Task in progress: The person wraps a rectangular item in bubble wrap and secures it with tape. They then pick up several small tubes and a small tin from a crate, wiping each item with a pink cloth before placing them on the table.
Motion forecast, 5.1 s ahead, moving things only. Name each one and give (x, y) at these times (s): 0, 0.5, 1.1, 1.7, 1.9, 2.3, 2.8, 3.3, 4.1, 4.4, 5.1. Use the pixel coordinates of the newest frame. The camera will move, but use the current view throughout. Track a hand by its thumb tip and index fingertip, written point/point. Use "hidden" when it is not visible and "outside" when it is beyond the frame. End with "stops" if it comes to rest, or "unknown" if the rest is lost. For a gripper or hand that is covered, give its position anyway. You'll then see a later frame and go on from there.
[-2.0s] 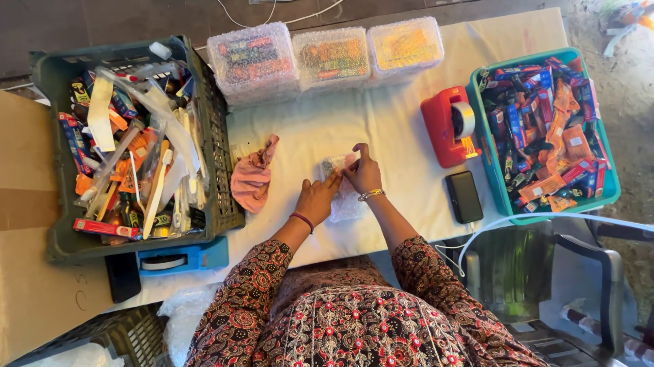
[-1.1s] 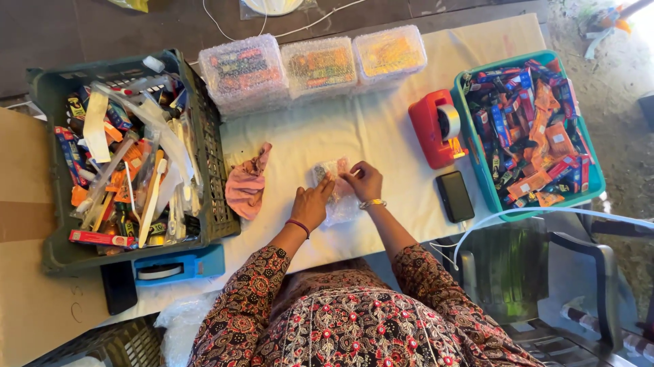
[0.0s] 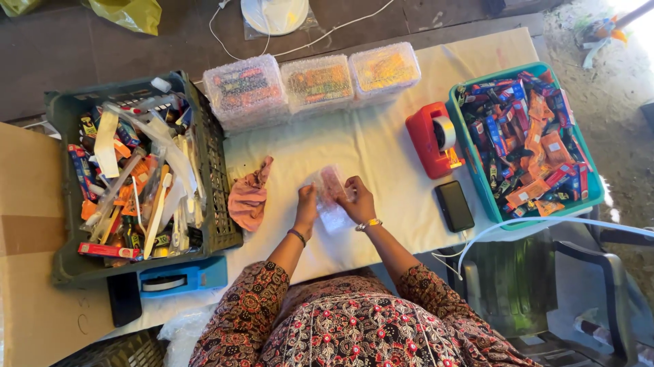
bubble-wrapped clear plastic box: (330, 200) (319, 191) (326, 194) (325, 196) (326, 195) (325, 195) (326, 199) (325, 195) (329, 69) stops
left hand: (316, 184)/(314, 187) (302, 192)/(301, 182) (325, 204)/(312, 177) (334, 214)/(317, 178) (322, 217)/(308, 175) (311, 222)/(301, 170) (306, 222)/(301, 178) (304, 224)/(302, 174) (313, 239)/(292, 193) stops
right hand: (336, 198)/(348, 187) (330, 217)/(323, 210) (338, 194)/(346, 172) (339, 196)/(345, 174) (342, 213)/(350, 167) (347, 224)/(344, 173) (344, 221)/(342, 176) (347, 216)/(341, 171) (358, 89)/(355, 34) (357, 93)/(352, 35) (342, 123)/(357, 57)

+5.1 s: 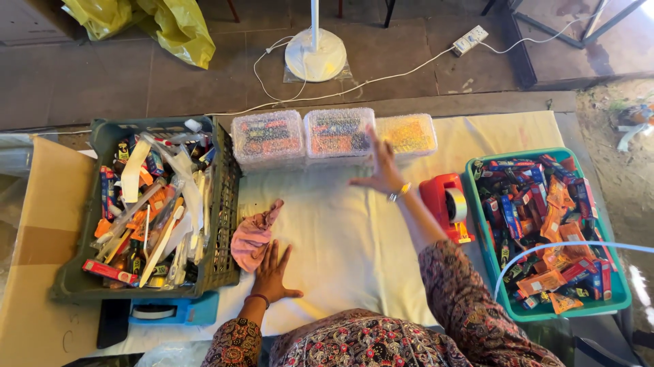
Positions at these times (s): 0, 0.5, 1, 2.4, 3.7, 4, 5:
left hand: (301, 297)/(288, 245) (194, 228)/(196, 216) (167, 189)/(152, 195) (259, 198)/(256, 178) (162, 181)/(149, 185) (166, 166)/(155, 167) (299, 214)/(295, 193)
right hand: (349, 187)/(371, 129) (364, 255)/(364, 236) (373, 260)/(375, 240) stops

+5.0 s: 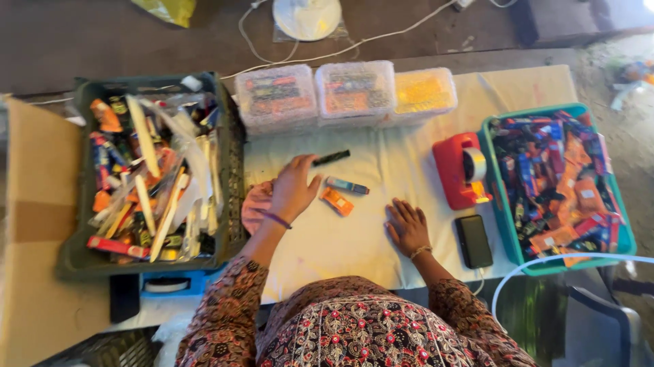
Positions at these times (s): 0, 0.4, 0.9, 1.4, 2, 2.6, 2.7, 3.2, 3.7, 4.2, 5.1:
pink cloth: (257, 207) (257, 207) (257, 207) (257, 207) (257, 207) (267, 199) (274, 199) (320, 206) (331, 223) (322, 242) (310, 226)
black and green tube: (331, 158) (320, 137) (320, 137) (320, 137) (328, 150) (359, 186) (341, 192) (333, 219) (347, 215) (340, 211) (326, 210)
left hand: (317, 177)/(312, 155) (176, 136)/(170, 125) (185, 108)/(185, 111) (191, 101)/(182, 103) (305, 186)/(305, 188) (268, 216)/(265, 203) (283, 217)/(286, 206) (317, 199)/(315, 200) (334, 205)/(334, 204) (334, 216)/(335, 230) (319, 201)/(316, 210)
right hand: (389, 226)/(390, 206) (348, 214)/(353, 191) (336, 215)/(340, 194) (323, 169)/(324, 151) (334, 158)/(327, 144) (364, 189)/(363, 187) (352, 194)/(349, 196) (330, 216)/(324, 213) (347, 202)/(351, 204) (340, 196)/(344, 203) (338, 206)/(333, 207)

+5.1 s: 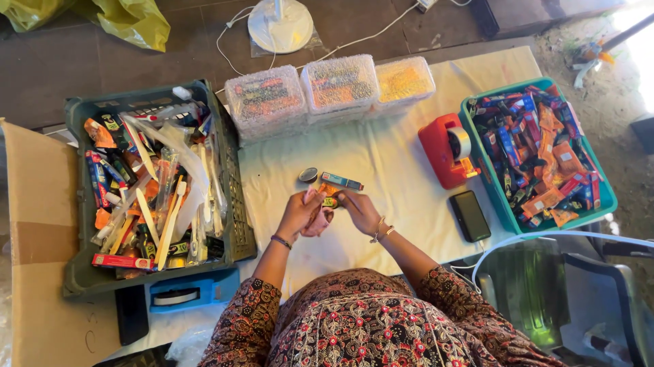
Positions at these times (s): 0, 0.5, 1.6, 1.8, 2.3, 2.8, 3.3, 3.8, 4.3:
pink cloth: (316, 219) (299, 194) (308, 193) (299, 186) (309, 212) (309, 226) (303, 223) (328, 229) (316, 215)
black and green tube: (329, 202) (322, 211) (319, 214) (311, 206) (322, 203) (322, 204) (315, 206) (326, 190) (332, 204)
left hand: (322, 194)/(320, 203) (315, 188)/(304, 183) (302, 174)/(304, 182) (283, 172)/(293, 188) (306, 195)/(306, 179) (300, 188)/(306, 186) (281, 182)/(293, 185) (326, 196)/(329, 205) (295, 185)/(311, 190)
right hand: (341, 195)/(336, 198) (321, 215)/(316, 197) (318, 204)/(322, 177) (314, 217)/(309, 206) (330, 205)/(332, 213) (328, 212)/(326, 201) (320, 219)/(327, 212) (347, 184)/(348, 186) (346, 197)/(341, 192)

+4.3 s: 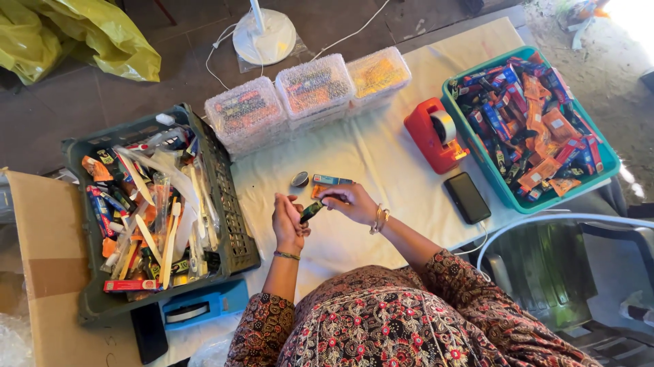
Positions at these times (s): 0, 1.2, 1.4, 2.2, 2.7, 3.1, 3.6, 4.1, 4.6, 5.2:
pink cloth: (300, 222) (313, 203) (328, 202) (306, 211) (310, 204) (324, 217) (332, 220) (313, 220) (342, 232) (353, 220)
black and green tube: (312, 210) (336, 206) (352, 205) (339, 212) (341, 209) (323, 209) (319, 211) (333, 222) (345, 204) (337, 193)
left hand: (275, 196)/(293, 199) (301, 191)/(294, 184) (326, 193)/(324, 193) (300, 199)/(287, 196) (304, 194)/(288, 192) (324, 206)/(311, 200) (331, 209)/(324, 207) (300, 202)/(302, 197) (324, 216)/(336, 216) (350, 196)/(330, 181)
right hand: (325, 201)/(319, 197) (343, 218)/(341, 211) (351, 207)/(343, 200) (348, 222)/(346, 220) (352, 219)/(347, 215) (349, 220)/(342, 216) (345, 221)/(337, 216) (346, 232)/(341, 226) (346, 182)/(340, 186) (355, 193)/(341, 187)

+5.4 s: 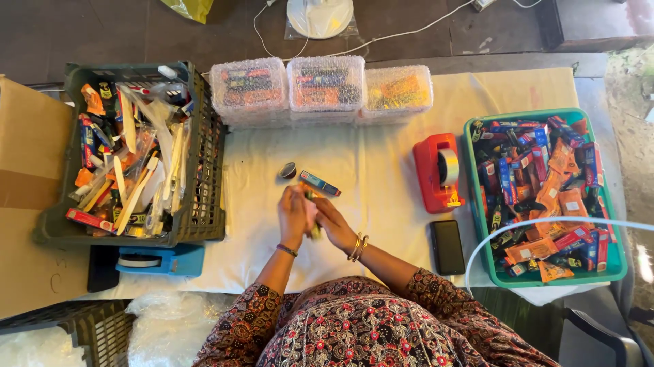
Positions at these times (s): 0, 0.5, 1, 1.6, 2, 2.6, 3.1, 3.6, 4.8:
pink cloth: (310, 214) (319, 228) (314, 208) (297, 197) (304, 198) (298, 199) (298, 190) (298, 193) (290, 193)
black and green tube: (312, 209) (326, 202) (317, 183) (312, 211) (323, 210) (316, 207) (314, 206) (314, 207) (317, 203)
left hand: (298, 189)/(303, 191) (320, 199)/(322, 193) (315, 204)/(301, 184) (296, 184)/(297, 189) (307, 191)/(308, 190) (290, 183)/(297, 189) (295, 182)/(299, 198) (295, 182)/(299, 187) (275, 187)/(283, 191)
right hand: (316, 208)/(307, 199) (327, 182)/(315, 174) (322, 197)/(315, 189) (314, 223)/(316, 212) (321, 206)/(321, 218) (316, 204)/(316, 216) (312, 214)/(318, 206) (317, 209)/(315, 220) (316, 208)/(326, 214)

